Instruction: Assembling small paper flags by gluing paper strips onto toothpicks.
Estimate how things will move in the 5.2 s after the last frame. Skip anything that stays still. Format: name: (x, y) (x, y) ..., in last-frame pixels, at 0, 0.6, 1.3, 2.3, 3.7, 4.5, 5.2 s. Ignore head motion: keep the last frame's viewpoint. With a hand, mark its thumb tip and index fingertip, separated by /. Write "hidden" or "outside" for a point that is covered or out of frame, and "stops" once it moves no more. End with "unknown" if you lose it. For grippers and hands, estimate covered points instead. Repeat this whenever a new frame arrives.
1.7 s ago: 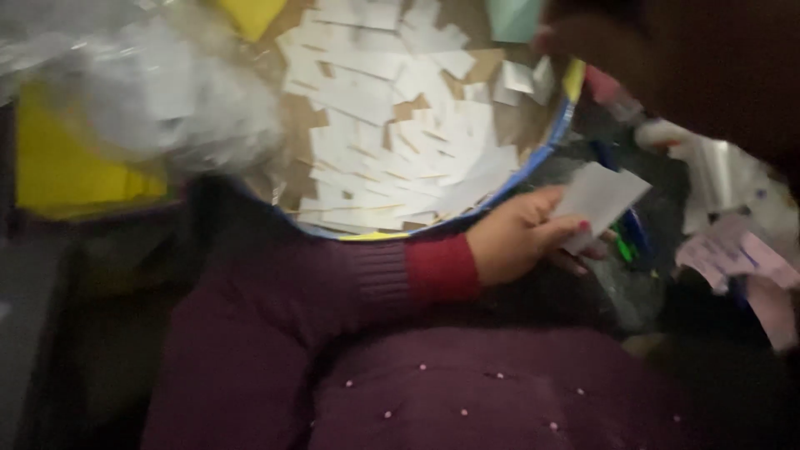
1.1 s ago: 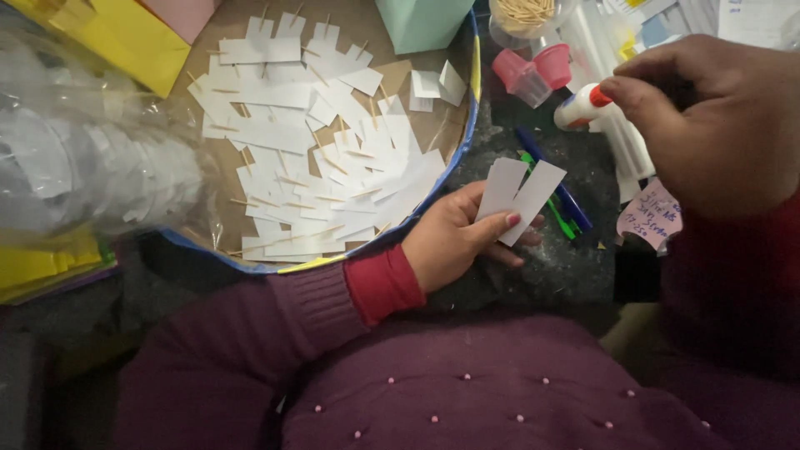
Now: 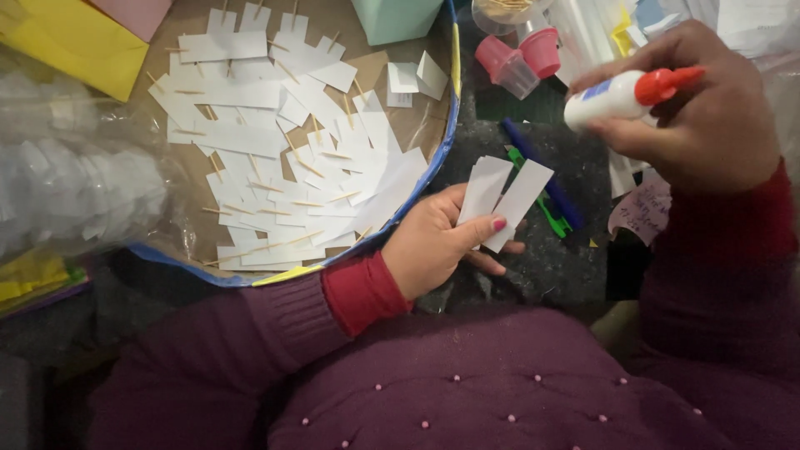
white glue bottle with red nozzle: (619, 98) (646, 132) (602, 165) (605, 170) (730, 87) (575, 90) (599, 86)
left hand: (498, 223)/(510, 202) (493, 224)/(504, 185) (493, 223)/(502, 184) (493, 225)/(502, 183) (494, 226)/(506, 187) (495, 225)/(509, 200) (498, 230)/(507, 211)
right hand: (595, 129)/(635, 83) (626, 163)/(660, 99) (572, 193)/(601, 144) (573, 201)/(599, 153) (670, 134)/(700, 105) (557, 119)/(590, 61) (571, 119)/(614, 68)

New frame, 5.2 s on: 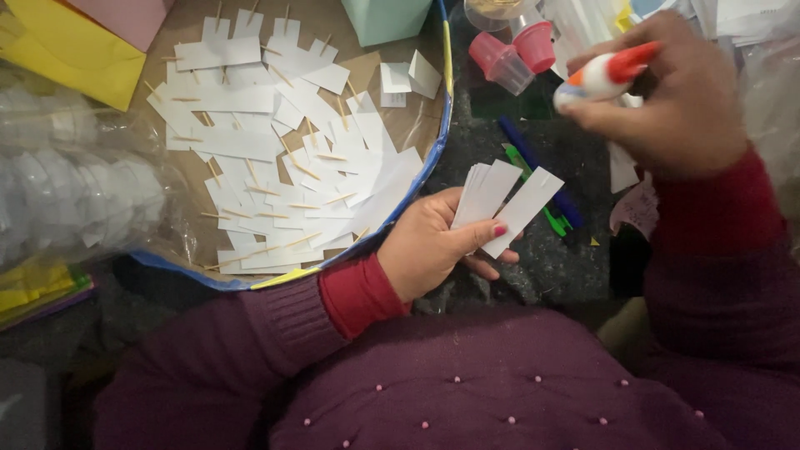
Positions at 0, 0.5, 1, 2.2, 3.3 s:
white glue bottle with red nozzle: (599, 79) (652, 142) (580, 171) (575, 183) (665, 59)
left hand: (497, 230)/(507, 210) (495, 228)/(499, 193) (495, 230)/(501, 184) (496, 233)/(504, 189) (498, 232)/(509, 207)
right hand: (570, 114)/(612, 60) (630, 159)/(664, 84) (548, 193)/(576, 153) (541, 197)/(574, 159) (655, 87)/(686, 18)

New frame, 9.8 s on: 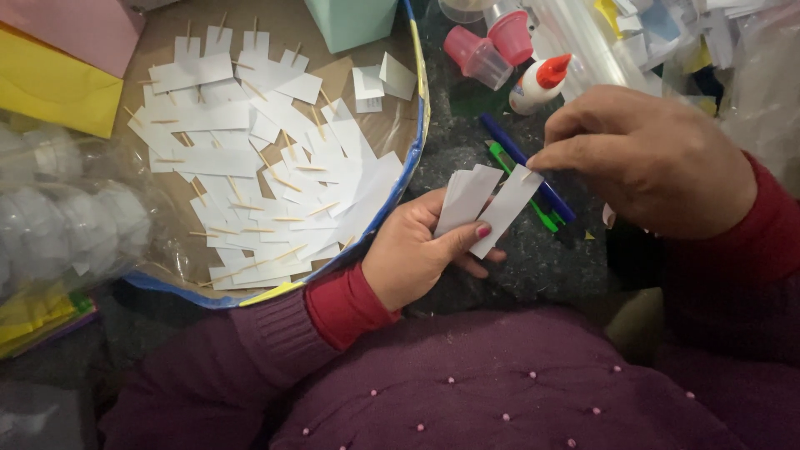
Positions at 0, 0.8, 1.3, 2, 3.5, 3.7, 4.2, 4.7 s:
right hand: (568, 163)/(541, 166) (551, 168)/(540, 159) (554, 169)/(535, 160) (563, 156)/(541, 142) (540, 178)/(539, 178) (552, 172)/(547, 165) (535, 185)/(524, 177) (531, 179)/(526, 163)

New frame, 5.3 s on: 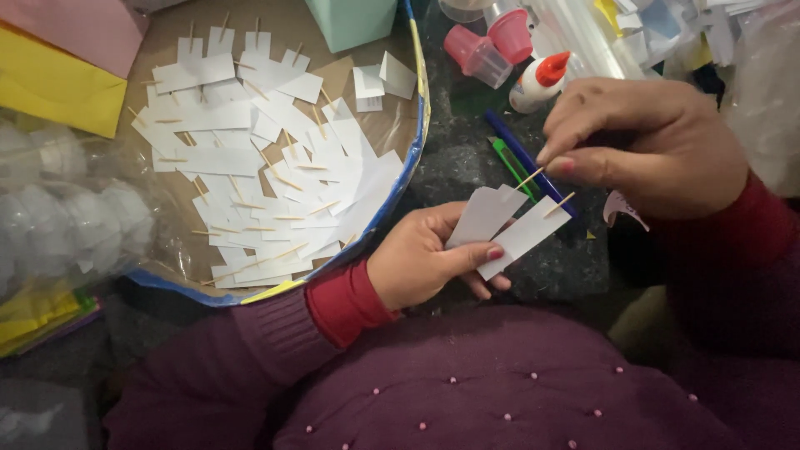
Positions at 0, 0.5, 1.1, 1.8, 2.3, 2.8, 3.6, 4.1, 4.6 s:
stack of white paper strips: (475, 217) (476, 219) (477, 216) (478, 219) (478, 218) (470, 211) (453, 197) stops
white paper strip: (526, 235) (528, 235) (527, 234) (529, 236) (529, 236) (523, 224) (509, 206) (498, 209) (500, 204)
white paper strip: (494, 215) (495, 217) (495, 214) (497, 217) (497, 216) (488, 207) (470, 191) stops
wooden toothpick: (560, 204) (560, 206) (554, 208) (556, 209) (556, 209) (552, 189) (529, 161) (522, 161) (532, 162)
wooden toothpick: (529, 179) (513, 187) (519, 189) (522, 190) (521, 191) (511, 174) (480, 157) stops
left hand: (492, 253)/(505, 230) (493, 254)/(508, 230) (494, 254)/(508, 228) (495, 256)/(508, 228) (496, 255)/(509, 227) (491, 248)/(504, 217) (481, 231)/(489, 206) stops
right hand: (558, 172)/(553, 165) (540, 188)/(537, 180) (540, 188)/(548, 187) (539, 185)/(561, 189) (540, 186)/(560, 191) (552, 168)/(570, 178) (550, 214)/(552, 200) (515, 206)/(513, 202) (516, 195)/(513, 194)

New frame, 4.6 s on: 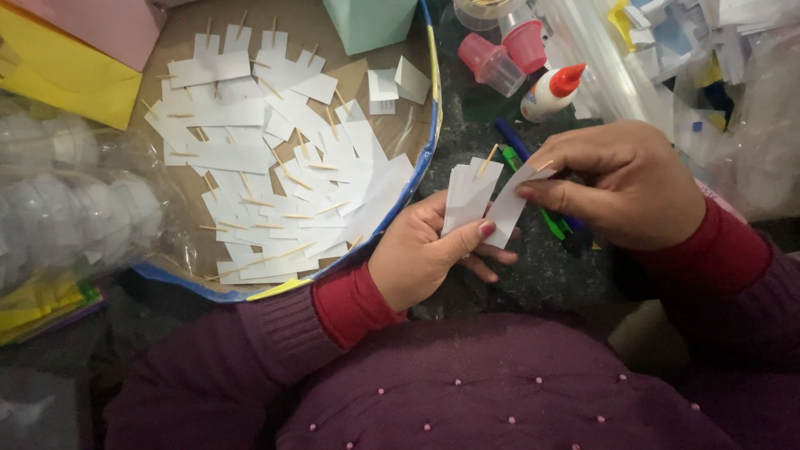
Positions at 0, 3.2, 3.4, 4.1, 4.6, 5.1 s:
stack of white paper strips: (461, 198) (452, 179) (458, 189) (470, 196) (469, 191) (475, 197)
white paper strip: (512, 204) (313, 45) stops
white paper strip: (478, 193) (460, 173) (471, 182) (481, 196) (506, 174) (516, 77)
wooden toothpick: (488, 160) (468, 136) (485, 147) (499, 166) hidden hidden
left hand: (485, 231)/(497, 208) (462, 202)/(479, 193) (459, 201)/(487, 203) (476, 212)/(499, 198) (468, 210)/(495, 190) (469, 213)/(490, 209)
right hand: (527, 198)/(524, 196) outside (556, 68)/(550, 72) (502, 192)/(506, 177) (549, 160)/(551, 149) (544, 38)/(542, 26)

